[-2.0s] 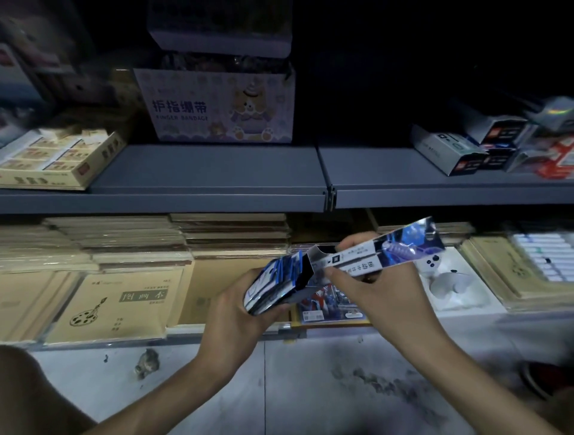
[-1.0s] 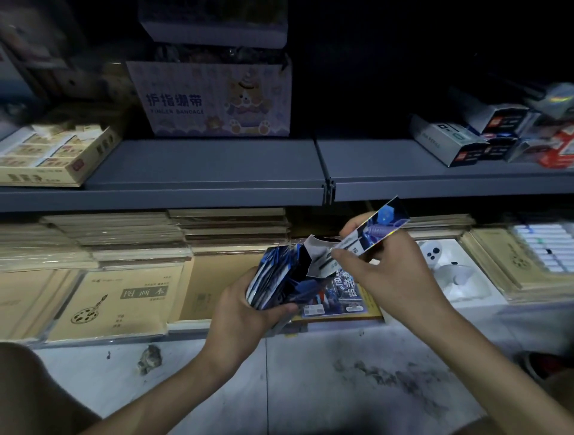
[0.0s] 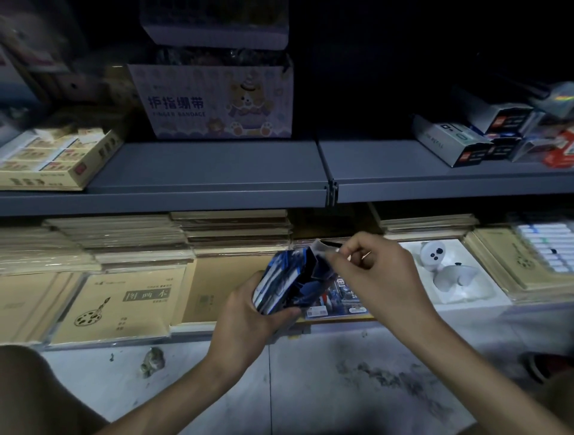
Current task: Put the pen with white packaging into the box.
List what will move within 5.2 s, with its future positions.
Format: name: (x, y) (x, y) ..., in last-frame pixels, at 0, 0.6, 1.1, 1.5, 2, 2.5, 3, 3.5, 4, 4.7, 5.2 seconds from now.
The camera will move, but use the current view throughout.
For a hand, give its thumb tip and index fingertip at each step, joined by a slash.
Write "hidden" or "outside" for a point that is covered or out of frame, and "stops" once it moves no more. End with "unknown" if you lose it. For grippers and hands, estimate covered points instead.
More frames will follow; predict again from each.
blue and silver pen refill box: (305, 287) (310, 293) (303, 332) (305, 344) (300, 332) (287, 293) (300, 262) (286, 291) (296, 286) (301, 279) (296, 277)
bunch of blue and white pen refill packets: (278, 281) (282, 285) (272, 313) (276, 319) (272, 304) (275, 270) (283, 246) (261, 261) (269, 270) (274, 270) (267, 273)
white and blue pen refill packet: hidden hidden hidden (287, 310) (288, 293) (302, 262) (331, 240) (426, 231) (407, 254) (339, 250) (316, 254)
left hand: (300, 311)/(287, 281) (303, 315)/(293, 284) (306, 331)/(295, 308) (308, 342)/(300, 315) (306, 331)/(293, 308) (286, 301)/(281, 281) (296, 275)/(292, 259) (286, 299)/(280, 271) (281, 305)/(278, 270) (286, 295)/(280, 262) (281, 299)/(275, 269)
right hand: (329, 255)/(343, 266) (319, 276)/(334, 246) (335, 255)/(337, 247) (310, 276)/(307, 261) (325, 240)/(325, 244) (303, 250)/(333, 236) (349, 213)/(345, 216) (427, 219)/(424, 222) (409, 244)/(403, 294) (339, 239)/(353, 239) (331, 242)/(348, 234)

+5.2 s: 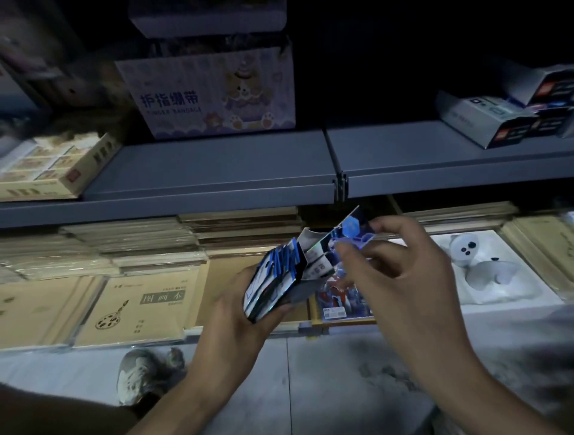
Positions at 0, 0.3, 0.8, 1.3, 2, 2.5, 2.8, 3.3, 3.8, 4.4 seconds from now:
blue and silver pen refill box: (303, 283) (310, 286) (327, 287) (328, 285) (327, 322) (332, 346) (331, 344) (342, 358) (307, 305) (314, 290)
bunch of blue and white pen refill packets: (272, 279) (284, 280) (302, 281) (294, 278) (288, 307) (293, 321) (296, 317) (308, 325) (275, 284) (285, 284)
white and blue pen refill packet: (321, 258) (333, 260) hidden hidden hidden hidden hidden hidden hidden hidden
white and blue pen refill packet: hidden hidden hidden hidden hidden hidden (310, 301) (327, 303) (410, 218) (415, 237)
left hand: (288, 306)/(280, 275) (297, 304)/(285, 270) (312, 304)/(303, 270) (317, 306)/(306, 272) (328, 324)/(325, 300) (335, 342)/(332, 320) (334, 342)/(331, 310) (343, 358)/(339, 321) (311, 314)/(299, 285) (309, 308)/(295, 280)
right hand: (338, 245)/(358, 235) (326, 267)/(349, 289) (341, 268)/(338, 263) (351, 257)/(378, 228) (337, 259)/(328, 239) (319, 274)/(320, 271) (348, 242)/(345, 244) (338, 281)/(337, 265) (439, 199)/(446, 211) (435, 224)/(451, 234)

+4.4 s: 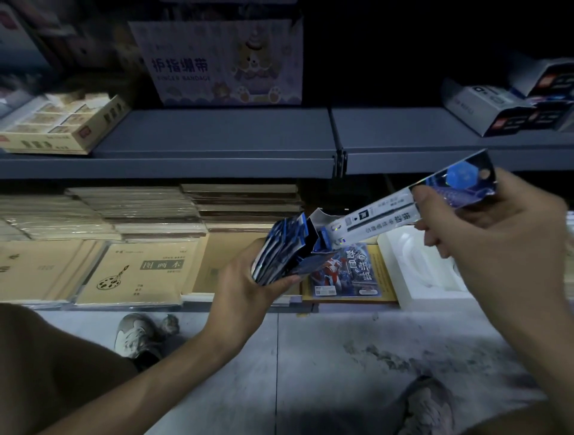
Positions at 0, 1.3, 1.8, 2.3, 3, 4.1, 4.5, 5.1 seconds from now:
blue and silver pen refill box: (307, 258) (321, 271) (326, 271) (337, 275) (320, 317) (319, 333) (323, 335) (319, 322)
bunch of blue and white pen refill packets: (280, 251) (291, 265) (297, 268) (304, 276) (286, 295) (297, 302) (309, 300) (302, 292)
white and blue pen refill packet: (402, 206) (337, 248) hidden hidden hidden hidden hidden hidden
left hand: (301, 275)/(289, 248) (305, 286)/(294, 253) (312, 288)/(299, 254) (315, 295)/(305, 259) (320, 316)/(319, 292) (324, 333)/(320, 304) (322, 340)/(316, 309) (317, 330)/(311, 292)
right hand: (422, 195)/(434, 203) (335, 251)/(350, 273) (330, 254)/(335, 252) (335, 255)/(332, 259) (348, 242)/(353, 235) (329, 259)/(326, 256) (333, 263)/(326, 266) (367, 219)/(365, 221)

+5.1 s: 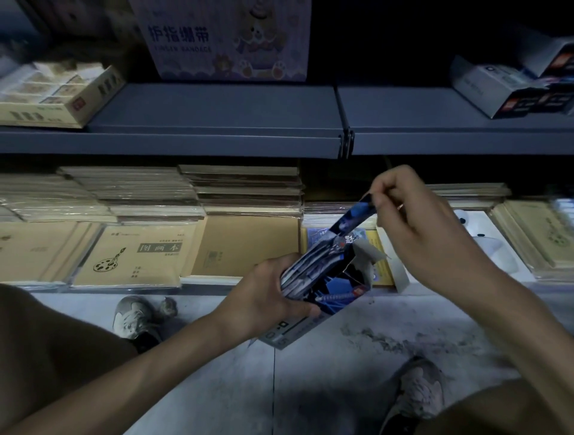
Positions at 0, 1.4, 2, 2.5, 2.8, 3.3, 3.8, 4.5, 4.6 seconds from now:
blue and silver pen refill box: (321, 303) (310, 252) (314, 249) (333, 238) (356, 248) (352, 248) (327, 307) (322, 301) (319, 297)
bunch of blue and white pen refill packets: (305, 274) (282, 247) (286, 246) (304, 246) (319, 254) (320, 254) (294, 284) (302, 274) (300, 273)
white and blue pen refill packet: (327, 242) (402, 204) (374, 220) (351, 226) hidden hidden hidden hidden hidden
left hand: (320, 310)/(313, 274) (298, 266)/(296, 239) (298, 265)/(295, 238) (309, 261)/(309, 232) (320, 267)/(326, 235) (333, 272)/(330, 243) (329, 304)/(333, 282) (327, 302)/(326, 277) (322, 301)/(322, 276)
right hand: (375, 200)/(372, 201) (424, 189)/(434, 198) (392, 206)/(406, 207) (348, 228)/(360, 232) (344, 240)/(351, 231) (344, 239)/(346, 230) (358, 231)/(357, 224) (367, 213)/(363, 215) (374, 203)/(371, 204)

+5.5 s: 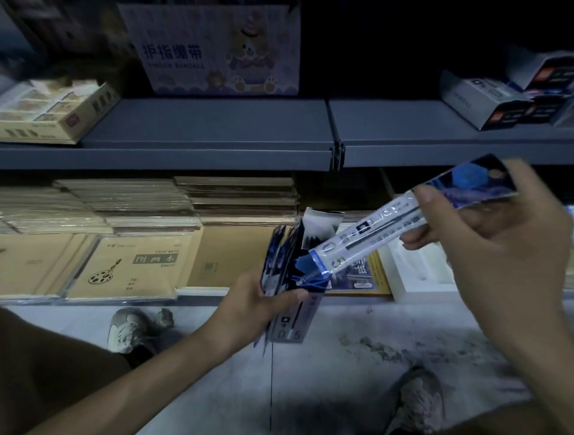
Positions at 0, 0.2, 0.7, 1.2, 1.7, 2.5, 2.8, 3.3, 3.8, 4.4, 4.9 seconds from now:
blue and silver pen refill box: (303, 287) (307, 271) (328, 254) (337, 256) (341, 250) (344, 252) (336, 272) (325, 332) (324, 326) (324, 339) (324, 329)
bunch of blue and white pen refill packets: (278, 269) (283, 261) (296, 264) (304, 269) (307, 266) (308, 265) (310, 266) (291, 309) (296, 300) (290, 308) (291, 302)
white and blue pen refill packet: (408, 213) (405, 219) (355, 243) (357, 247) (349, 244) hidden hidden hidden hidden hidden hidden
white and blue pen refill packet: hidden hidden hidden hidden hidden hidden hidden hidden (305, 294) (303, 287) (314, 272)
left hand: (304, 292)/(307, 273) (300, 286)/(297, 253) (296, 281)/(298, 248) (301, 283)/(305, 247) (306, 281)/(308, 249) (311, 280)/(310, 246) (323, 291)/(320, 259) (328, 327)/(336, 301) (329, 321)/(334, 292) (327, 329)/(336, 308) (325, 325)/(331, 298)
right hand: (424, 186)/(450, 189) (429, 193)/(472, 214) (353, 234)/(370, 243) (337, 254)/(343, 252) (340, 253)/(347, 257) (331, 254)/(338, 237) (327, 256)/(337, 247) (330, 249)/(327, 243) (326, 257)/(330, 257) (334, 244)/(337, 218) (348, 219)/(349, 212)

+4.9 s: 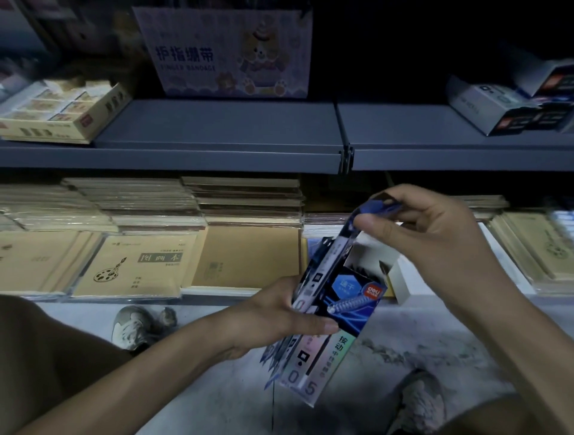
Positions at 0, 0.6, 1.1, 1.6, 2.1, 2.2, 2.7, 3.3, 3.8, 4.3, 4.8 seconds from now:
blue and silver pen refill box: (332, 330) (317, 291) (321, 261) (332, 258) (330, 257) (334, 255) (339, 259) (325, 276) (313, 288) (325, 280) (317, 327)
bunch of blue and white pen refill packets: (299, 303) (295, 269) (300, 257) (308, 259) (306, 259) (308, 260) (312, 264) (306, 263) (304, 277) (307, 274) (302, 290)
white and blue pen refill packet: (323, 274) (416, 191) (411, 220) (362, 233) (346, 241) hidden hidden hidden hidden hidden hidden
left hand: (333, 326)/(338, 299) (315, 295)/(313, 262) (309, 274)/(306, 246) (314, 278)/(313, 245) (311, 277)/(310, 242) (311, 278)/(310, 243) (317, 282)/(316, 250) (317, 292)/(315, 265) (292, 299)/(301, 266) (305, 298)/(308, 262) (321, 325)/(328, 284)
right hand: (359, 222)/(360, 215) (409, 189)/(414, 205) (420, 218)/(412, 251) (356, 236)/(367, 242) (358, 232)/(370, 245) (349, 243)/(359, 254) (344, 246)/(362, 226) (367, 234)/(395, 222) (359, 276)/(337, 263) (380, 245)/(356, 241) (348, 247)/(349, 208)

